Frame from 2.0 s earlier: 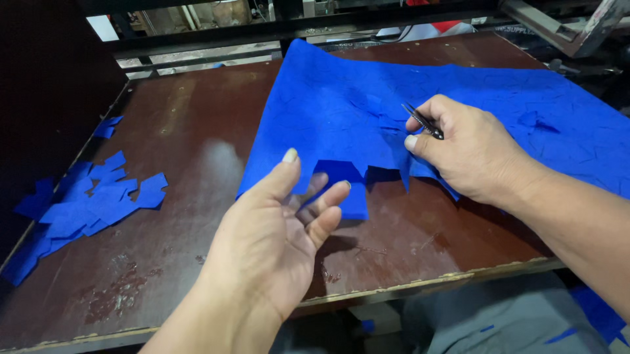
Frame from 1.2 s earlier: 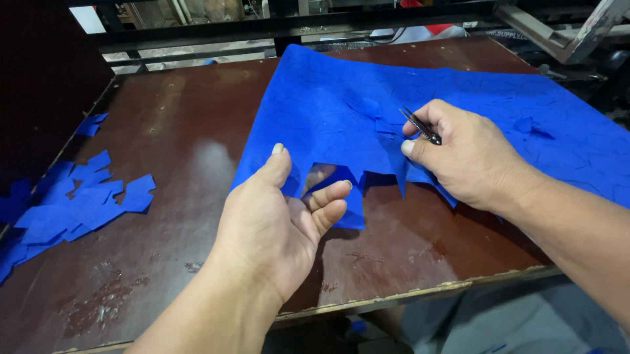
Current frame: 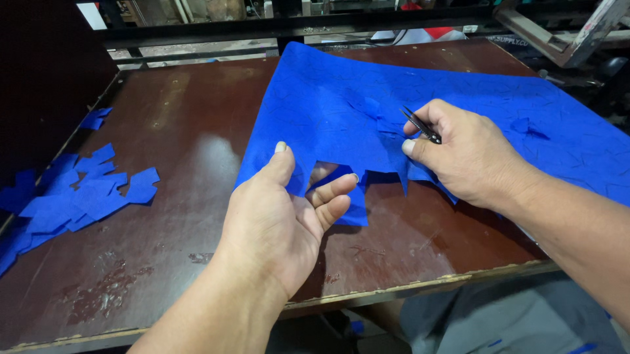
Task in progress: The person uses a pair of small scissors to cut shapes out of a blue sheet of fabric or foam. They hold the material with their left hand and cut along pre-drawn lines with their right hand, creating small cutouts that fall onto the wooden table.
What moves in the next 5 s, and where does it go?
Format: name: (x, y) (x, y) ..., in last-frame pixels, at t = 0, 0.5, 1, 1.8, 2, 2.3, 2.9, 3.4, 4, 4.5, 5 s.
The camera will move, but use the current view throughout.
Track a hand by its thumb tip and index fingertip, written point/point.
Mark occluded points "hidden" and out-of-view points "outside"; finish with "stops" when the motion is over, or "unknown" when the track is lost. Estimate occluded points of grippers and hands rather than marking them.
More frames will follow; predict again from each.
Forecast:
large blue fabric sheet: (404, 103) (402, 103) (400, 104) (454, 81) (439, 82) (421, 94) (391, 113) (374, 117) (372, 114) (369, 116) (369, 119)
small black scissors: (422, 126) (422, 126) (422, 127) (544, 84) (519, 72) (495, 93) (420, 203) (401, 169) (392, 205) (384, 197) (385, 199)
left hand: (281, 145)/(311, 148) (280, 146)/(312, 149) (279, 146)/(313, 150) (321, 92)/(359, 95) (273, 66)/(313, 65) (248, 100)/(263, 94) (243, 126)/(283, 110) (347, 137)/(347, 149) (321, 150)/(329, 157) (332, 156)/(333, 162) (338, 163)/(337, 178)
right hand: (410, 145)/(410, 134) (409, 146)/(411, 136) (408, 147)/(411, 136) (512, 94)/(519, 89) (491, 84)/(493, 81) (476, 108)/(470, 102) (394, 158)/(373, 189) (363, 152)/(372, 157) (373, 163)/(352, 196) (365, 160)/(356, 199) (364, 164)/(358, 191)

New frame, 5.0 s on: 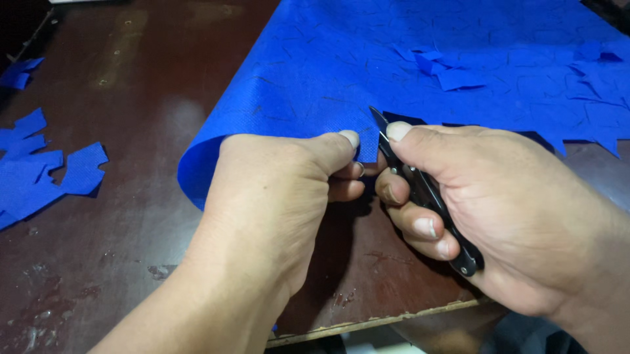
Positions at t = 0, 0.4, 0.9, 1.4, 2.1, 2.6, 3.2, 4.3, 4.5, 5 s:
large blue fabric sheet: (408, 67) (410, 64) (412, 61) (411, 64) (404, 64) (354, 51) (338, 62) (335, 51) stops
small black scissors: (421, 187) (420, 186) (419, 189) (414, 185) (453, 183) (467, 75) (447, 103) (426, 99) (426, 98) (411, 102)
left hand: (355, 135)/(355, 158) (354, 136)/(359, 155) (359, 134)/(358, 146) (365, 137)/(366, 163) (327, 120)/(334, 142) (316, 114)/(337, 144) (318, 112)/(359, 134) (328, 121)/(339, 147) (326, 120)/(337, 144) (333, 120)/(342, 141)
right hand: (391, 136)/(382, 175) (390, 131)/(389, 177) (388, 138)/(393, 178) (379, 127)/(375, 167) (420, 125)/(385, 160) (417, 46)/(403, 104) (386, 84)/(392, 139) (372, 86)/(391, 135) (369, 88)/(391, 135) (354, 88)/(407, 121)

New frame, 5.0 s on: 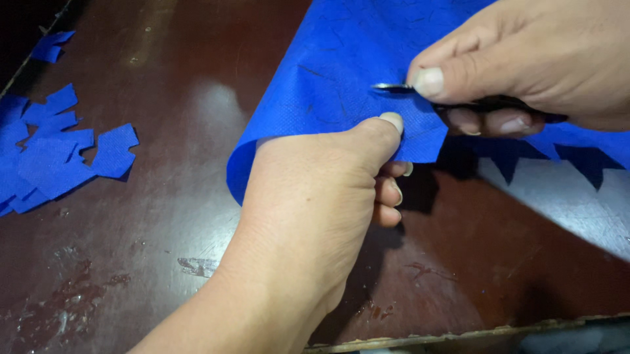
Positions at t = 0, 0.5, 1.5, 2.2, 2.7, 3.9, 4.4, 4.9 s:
large blue fabric sheet: (404, 41) (418, 38) (502, 62) (544, 64) (589, 61) (617, 72) (608, 76) (597, 67)
small black scissors: (472, 102) (478, 107) (536, 248) (496, 254) (563, 267) (569, 229) (559, 224) (549, 213)
left hand: (391, 118)/(400, 142) (339, 94)/(375, 128) (395, 122)/(396, 141) (422, 55)/(482, 165) (446, 74)/(540, 151) (475, 109)/(558, 158) (461, 123)/(540, 157) (453, 125)/(524, 143)
right hand: (408, 83)/(464, 122) (414, 86)/(466, 135) (482, 190)/(433, 234) (483, 161)/(446, 213) (549, 153)/(514, 201) (554, 133)/(544, 215) (536, 136)/(538, 214) (524, 122)/(531, 198)

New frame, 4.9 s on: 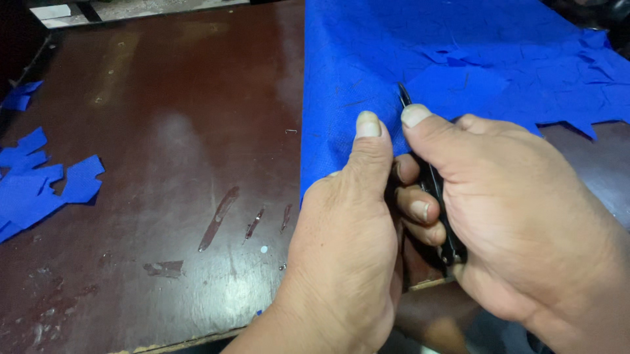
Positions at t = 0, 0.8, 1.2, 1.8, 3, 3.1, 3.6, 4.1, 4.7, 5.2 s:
large blue fabric sheet: (453, 64) (426, 68) (402, 60) (384, 32) (350, 74) (348, 75) (420, 68) stops
small black scissors: (430, 179) (501, 108) (459, 108) (455, 88) (306, 128) (305, 129) (369, 104) (364, 100) (343, 98) (379, 104)
small blue fabric cutout: hidden hidden (396, 122) (386, 84) (251, 103) (251, 107) (271, 108) (294, 119) (296, 111) (322, 67)
left hand: (345, 118)/(403, 127) (315, 124)/(368, 105) (285, 128)/(336, 104) (371, 125)/(348, 127) (250, 123)/(213, 162) (252, 125)/(213, 158) (232, 132)/(268, 72) (264, 100)/(273, 94) (310, 126)/(270, 154) (330, 74)/(306, 77)
right hand: (404, 111)/(413, 168) (459, 84)/(459, 117) (413, 119)/(417, 102) (392, 70)/(398, 57) (287, 153)/(264, 141) (283, 159)/(263, 151) (365, 17)/(315, 95) (317, 115)/(321, 93) (299, 120)/(307, 112) (348, 51)/(357, 73)

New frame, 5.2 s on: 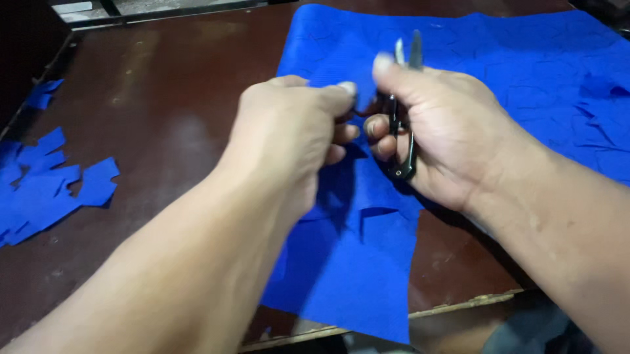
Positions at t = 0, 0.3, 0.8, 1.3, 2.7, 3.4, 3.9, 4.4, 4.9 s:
small black scissors: (404, 113) (392, 127) (387, 137) (392, 140) (391, 144) (390, 143) (389, 143) (394, 139) (399, 137)
small blue fabric cutout: (345, 74) (314, 65) (313, 73) (312, 73) (319, 82) (321, 84) (321, 87) (324, 80) (332, 93)
left hand: (354, 82)/(326, 83) (313, 75)/(302, 94) (318, 84)/(307, 94) (314, 77)/(307, 97) (320, 88)/(315, 103) (323, 88)/(315, 102) (330, 92)/(322, 106) (327, 87)/(321, 99) (338, 95)/(332, 105)
right hand: (373, 57)/(381, 80) (377, 68)/(342, 91) (365, 87)/(355, 119) (377, 89)/(347, 122) (368, 99)/(356, 125) (363, 95)/(355, 125) (363, 94)/(368, 130) (370, 91)/(365, 126) (373, 86)/(374, 113)

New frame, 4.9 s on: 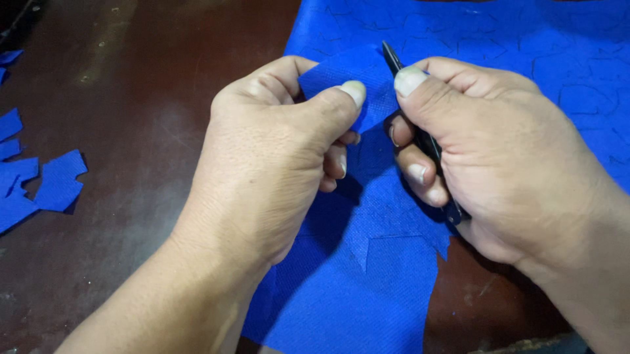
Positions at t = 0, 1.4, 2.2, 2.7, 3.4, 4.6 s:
small black scissors: (425, 140) (397, 148) (394, 144) (395, 145) (408, 146) (394, 153)
small blue fabric cutout: (351, 84) (315, 48) (331, 54) (334, 57) (320, 60) (337, 70)
left hand: (358, 86)/(350, 99) (298, 51)/(295, 69) (320, 63)/(316, 77) (325, 72)/(318, 82) (301, 59)/(306, 70) (314, 68)/(312, 73)
right hand: (397, 76)/(398, 109) (366, 85)/(337, 137) (370, 85)/(347, 131) (368, 82)/(347, 128) (385, 76)/(353, 121) (362, 98)/(343, 138)

